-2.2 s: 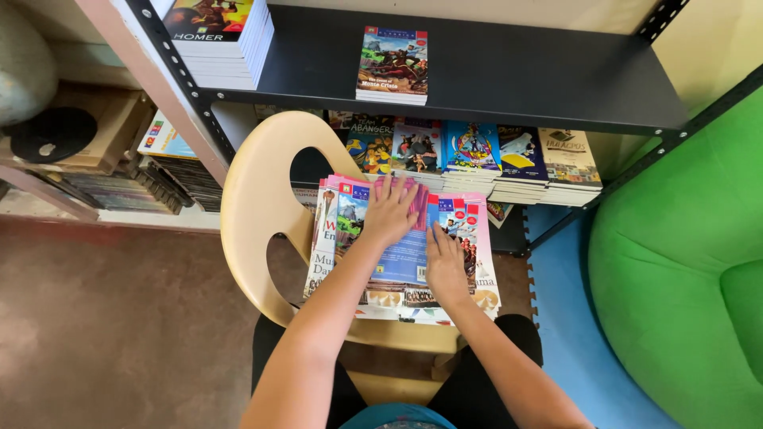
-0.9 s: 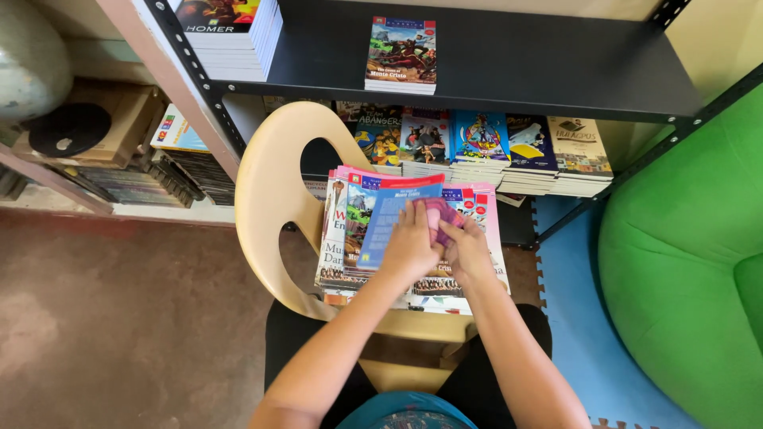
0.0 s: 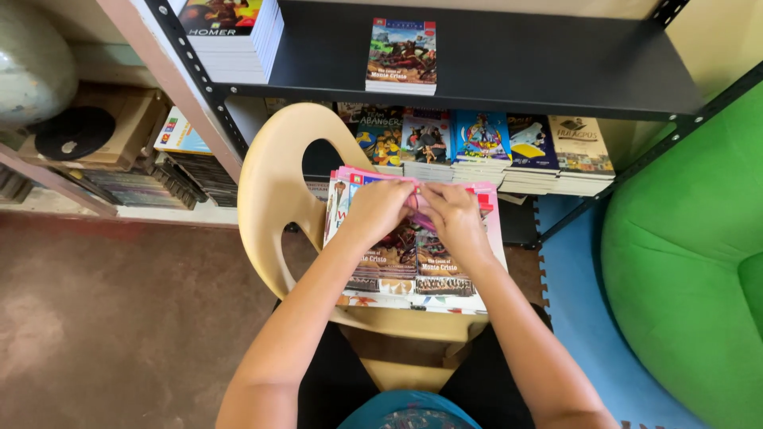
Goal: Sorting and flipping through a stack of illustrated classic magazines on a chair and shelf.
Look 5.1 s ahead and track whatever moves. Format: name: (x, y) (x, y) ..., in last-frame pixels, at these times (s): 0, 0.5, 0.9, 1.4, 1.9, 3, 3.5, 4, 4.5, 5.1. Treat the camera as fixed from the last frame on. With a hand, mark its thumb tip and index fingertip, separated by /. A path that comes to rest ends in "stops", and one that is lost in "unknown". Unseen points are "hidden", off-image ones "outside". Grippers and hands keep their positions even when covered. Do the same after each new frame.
pink striped cloth: (418, 207) (407, 201) (427, 209) (483, 218) (402, 184) (451, 209) (432, 234) (446, 246) (450, 253) (450, 253)
Count of Monte Cristo book: (417, 191) (427, 199) (432, 199) (438, 201) (428, 192) (420, 204) (418, 213) (407, 202) (411, 217) (407, 217)
left hand: (406, 211)/(409, 200) (393, 208)/(398, 202) (392, 207)/(399, 205) (390, 212)/(391, 204) (410, 215)/(399, 199) (395, 207)/(390, 200) (399, 212)/(394, 201) (386, 216)/(373, 187) (390, 222)/(377, 203) (414, 264)/(403, 217)
right hand: (422, 210)/(420, 189) (412, 205)/(412, 197) (423, 218)/(432, 206) (478, 216)/(481, 212) (415, 197)/(407, 197) (452, 202)/(454, 190) (426, 224)/(429, 219) (454, 218)/(440, 224) (437, 224)/(450, 200) (415, 265)/(412, 233)

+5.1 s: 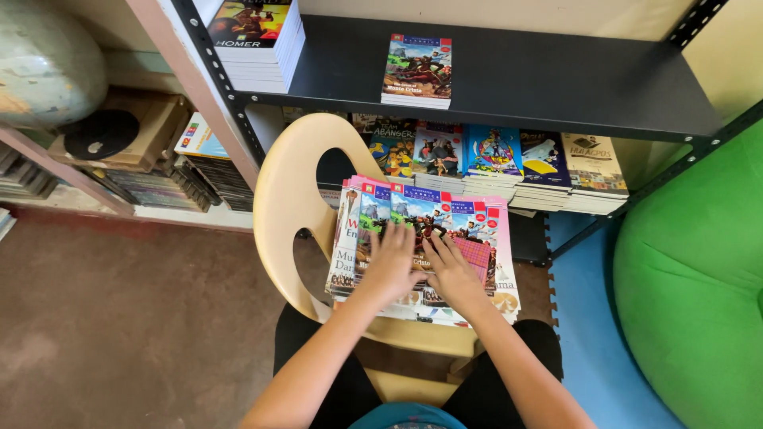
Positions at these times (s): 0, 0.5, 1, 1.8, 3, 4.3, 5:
Count of Monte Cristo book: (420, 229) (423, 228) (425, 157) (421, 116) (421, 64) stops
left hand: (425, 276)/(415, 228) (414, 258)/(424, 232) (421, 185)/(431, 161) (415, 152)/(419, 128) (428, 106)/(419, 81) (426, 99)/(423, 76) (446, 90)/(451, 54)
right hand: (426, 277)/(424, 244) (432, 265)/(427, 241) (440, 194)/(432, 171) (430, 146)/(424, 126) (426, 105)/(427, 83) (430, 97)/(430, 76) (450, 90)/(450, 59)

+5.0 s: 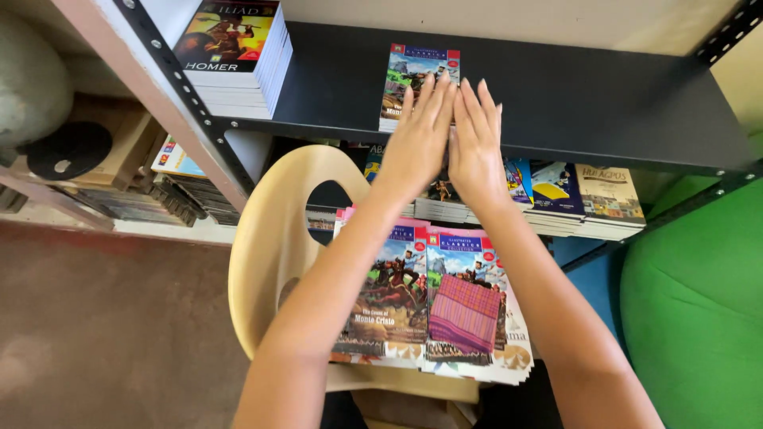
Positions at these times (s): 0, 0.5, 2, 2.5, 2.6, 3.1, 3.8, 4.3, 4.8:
pink striped cloth: (464, 315) (450, 314) (471, 299) (441, 305) (442, 308) (448, 250) (450, 318) (450, 258) (452, 322)
Count of Monte Cristo book: (392, 279) (392, 279) (415, 277) (428, 278) stops
left hand: (450, 126)/(456, 85) (430, 278)/(440, 248) (419, 286)/(422, 267) (418, 288)/(423, 262) (413, 286)/(424, 261) (413, 293)/(423, 263) stops
right hand: (455, 128)/(455, 93) (438, 282)/(441, 254) (470, 300)/(461, 275) (433, 307)/(430, 278) (428, 312)/(428, 283) (428, 252)/(431, 225) (433, 320)/(431, 289) (435, 254)/(438, 228) (436, 321)/(434, 290)

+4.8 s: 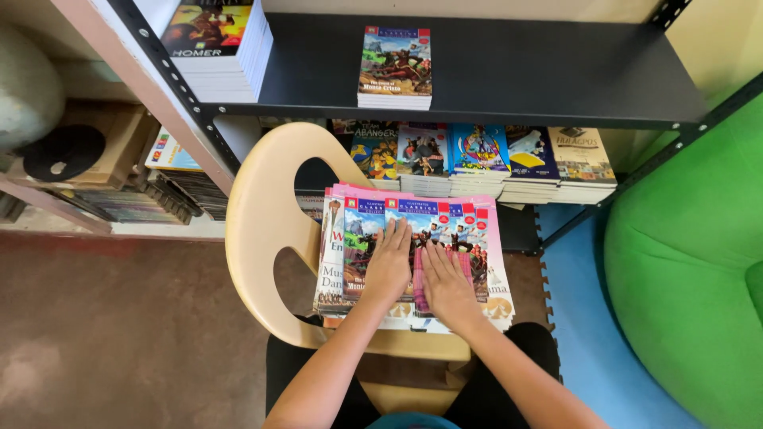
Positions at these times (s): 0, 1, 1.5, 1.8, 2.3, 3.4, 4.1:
pink striped cloth: (440, 279) (435, 265) (417, 277) (409, 274) (410, 219) (426, 263) (429, 258)
left hand: (400, 257)/(411, 228) (411, 241)/(409, 218) (410, 251)/(407, 232) (430, 276)/(425, 246) (428, 219)/(428, 193) (448, 275)/(441, 240) (405, 253)/(400, 228)
right hand: (425, 281)/(422, 253) (417, 277)/(410, 251) (434, 243)/(433, 220) (440, 256)/(434, 230) (441, 257)/(436, 230) (453, 252)/(440, 233) (412, 272)/(414, 239)

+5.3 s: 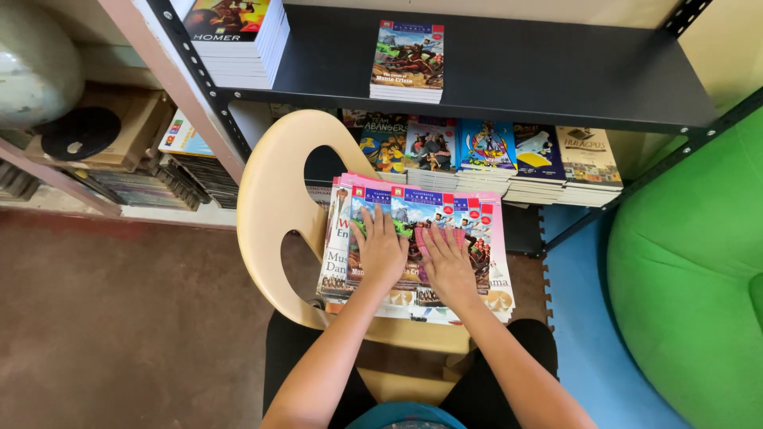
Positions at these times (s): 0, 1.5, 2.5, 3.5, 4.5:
pink striped cloth: (439, 253) (478, 232) (437, 201) (431, 248) (416, 242)
left hand: (407, 234)/(387, 215) (450, 251)/(445, 231) (410, 238)/(407, 213) (412, 227)/(397, 195) (428, 247)/(432, 217)
right hand: (425, 260)/(422, 232) (482, 223)/(473, 220) (418, 202)/(423, 177) (403, 259)/(401, 229) (442, 250)/(437, 228)

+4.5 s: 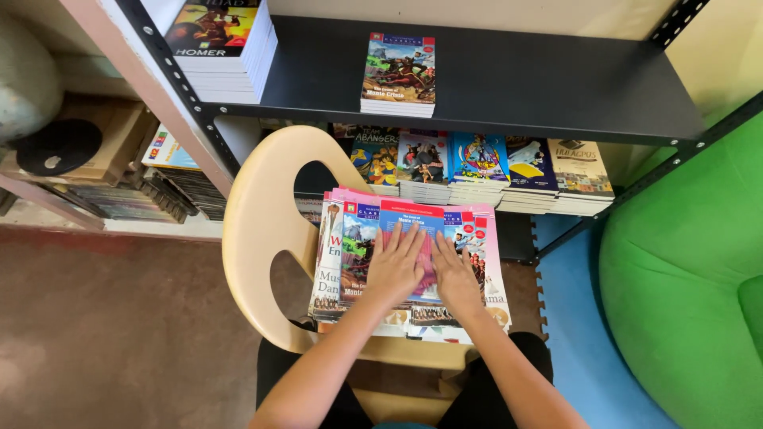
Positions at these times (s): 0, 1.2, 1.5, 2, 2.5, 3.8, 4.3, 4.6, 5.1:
pink striped cloth: (409, 259) (407, 256) (414, 267) (424, 264) (427, 239) (458, 263) (457, 227) (406, 228) (384, 240)
Count of Monte Cristo book: (410, 248) (410, 247) (409, 249) (413, 248) (415, 246) (421, 251) (419, 243) (426, 233) (437, 234)
left hand: (422, 265)/(425, 234) (412, 269)/(421, 237) (423, 282)/(430, 249) (402, 261)/(407, 232) (400, 265)/(405, 236) (444, 312)/(436, 262) (413, 264)/(419, 250) (396, 256)/(402, 246) (390, 262)/(403, 267)
right hand: (435, 265)/(430, 243) (438, 268)/(430, 239) (446, 273)/(433, 239) (429, 255)/(430, 231) (410, 248)/(407, 220) (455, 251)/(449, 234) (451, 235)/(439, 205) (401, 245)/(387, 216) (368, 248)/(382, 228)

